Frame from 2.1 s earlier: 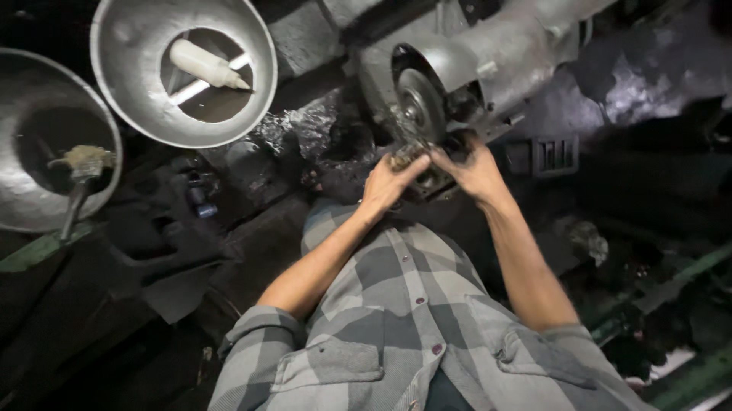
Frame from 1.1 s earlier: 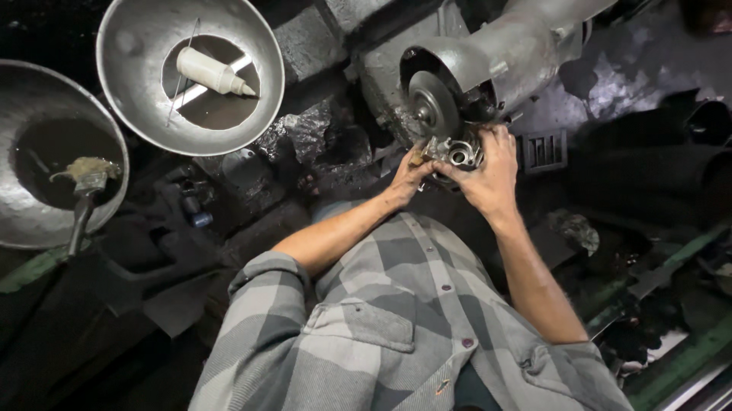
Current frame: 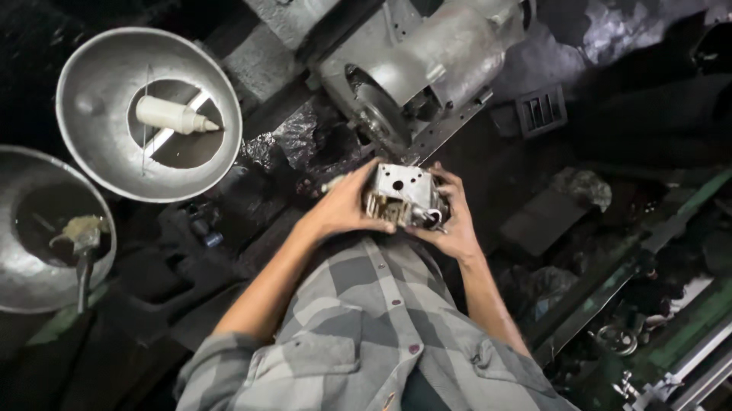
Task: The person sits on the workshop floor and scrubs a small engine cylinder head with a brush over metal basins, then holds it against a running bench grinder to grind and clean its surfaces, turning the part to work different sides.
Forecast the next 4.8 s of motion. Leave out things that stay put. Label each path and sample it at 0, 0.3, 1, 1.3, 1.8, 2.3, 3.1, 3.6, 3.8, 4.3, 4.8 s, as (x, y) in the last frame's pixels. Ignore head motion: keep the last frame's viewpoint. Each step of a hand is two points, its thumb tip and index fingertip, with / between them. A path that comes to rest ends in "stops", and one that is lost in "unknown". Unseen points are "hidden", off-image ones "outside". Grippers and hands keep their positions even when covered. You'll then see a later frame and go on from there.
metal engine cylinder head: (404, 198) (422, 198) (426, 177) (436, 200) (429, 168) (394, 181) (395, 180) (414, 176) (417, 171) (419, 189) (405, 181)
left hand: (388, 231)/(374, 157) (378, 202)/(380, 190) (376, 179)/(385, 164) (381, 199)/(387, 181) (401, 179)/(406, 170) (346, 204)/(342, 187) (327, 179)/(337, 186) (353, 168)/(362, 180) (349, 168)/(359, 180) (354, 192)/(360, 194) (341, 151)/(347, 155)
right hand: (409, 228)/(432, 191) (425, 230)/(452, 190) (425, 203)/(450, 163) (439, 225)/(469, 186) (418, 185)/(447, 142) (423, 205)/(425, 167) (430, 162)/(415, 156) (449, 159)/(428, 147) (447, 145)/(429, 139) (454, 186)/(436, 163) (439, 179)/(423, 165)

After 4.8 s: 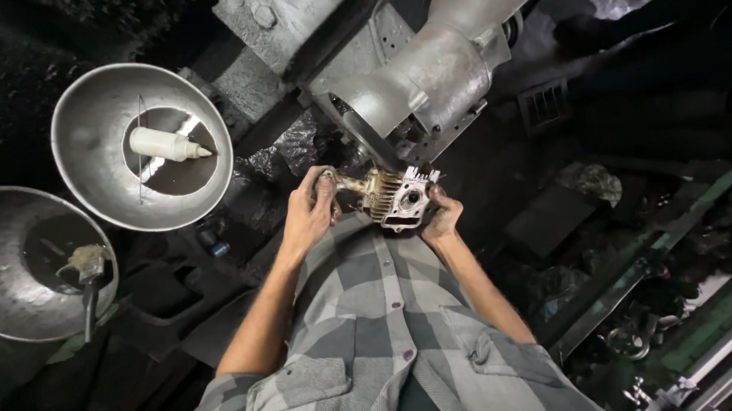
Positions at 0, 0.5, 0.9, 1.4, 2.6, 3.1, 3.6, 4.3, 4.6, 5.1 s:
metal engine cylinder head: (399, 198) (432, 202) (432, 180) (396, 206) (410, 206) (388, 205) (464, 218) (369, 195) (381, 200) (378, 197)
left hand: (330, 176)/(339, 177) (343, 183)/(356, 183) (355, 154)/(372, 156) (331, 234)/(328, 212) (341, 206)/(343, 193) (318, 211)/(322, 201) (375, 253)/(377, 233) (342, 226)/(336, 219) (339, 228)/(340, 223) (324, 221)/(330, 219)
right hand: (435, 191)/(419, 177) (457, 207)/(456, 176) (436, 190)/(459, 157) (428, 192)/(407, 187) (441, 178)/(414, 179) (423, 179)/(400, 181) (504, 243)/(504, 192) (405, 181)/(387, 168) (411, 183)/(414, 164) (398, 188)/(408, 169)

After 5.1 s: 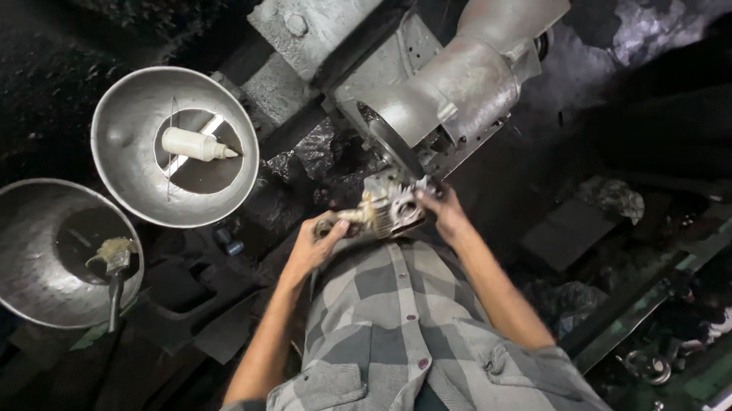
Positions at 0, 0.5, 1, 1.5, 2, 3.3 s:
metal engine cylinder head: (396, 204) (418, 207) (441, 234) (417, 226) (400, 200) (459, 248)
left hand: (343, 226)/(348, 224) (364, 203)/(366, 211) (393, 282)/(390, 211) (387, 263)/(377, 193) (393, 210)/(374, 174) (424, 261)/(431, 228)
right hand: (416, 196)/(426, 177) (445, 193)/(449, 182) (473, 217)/(455, 210) (469, 211)/(442, 193) (443, 175)/(411, 173) (515, 226)/(460, 200)

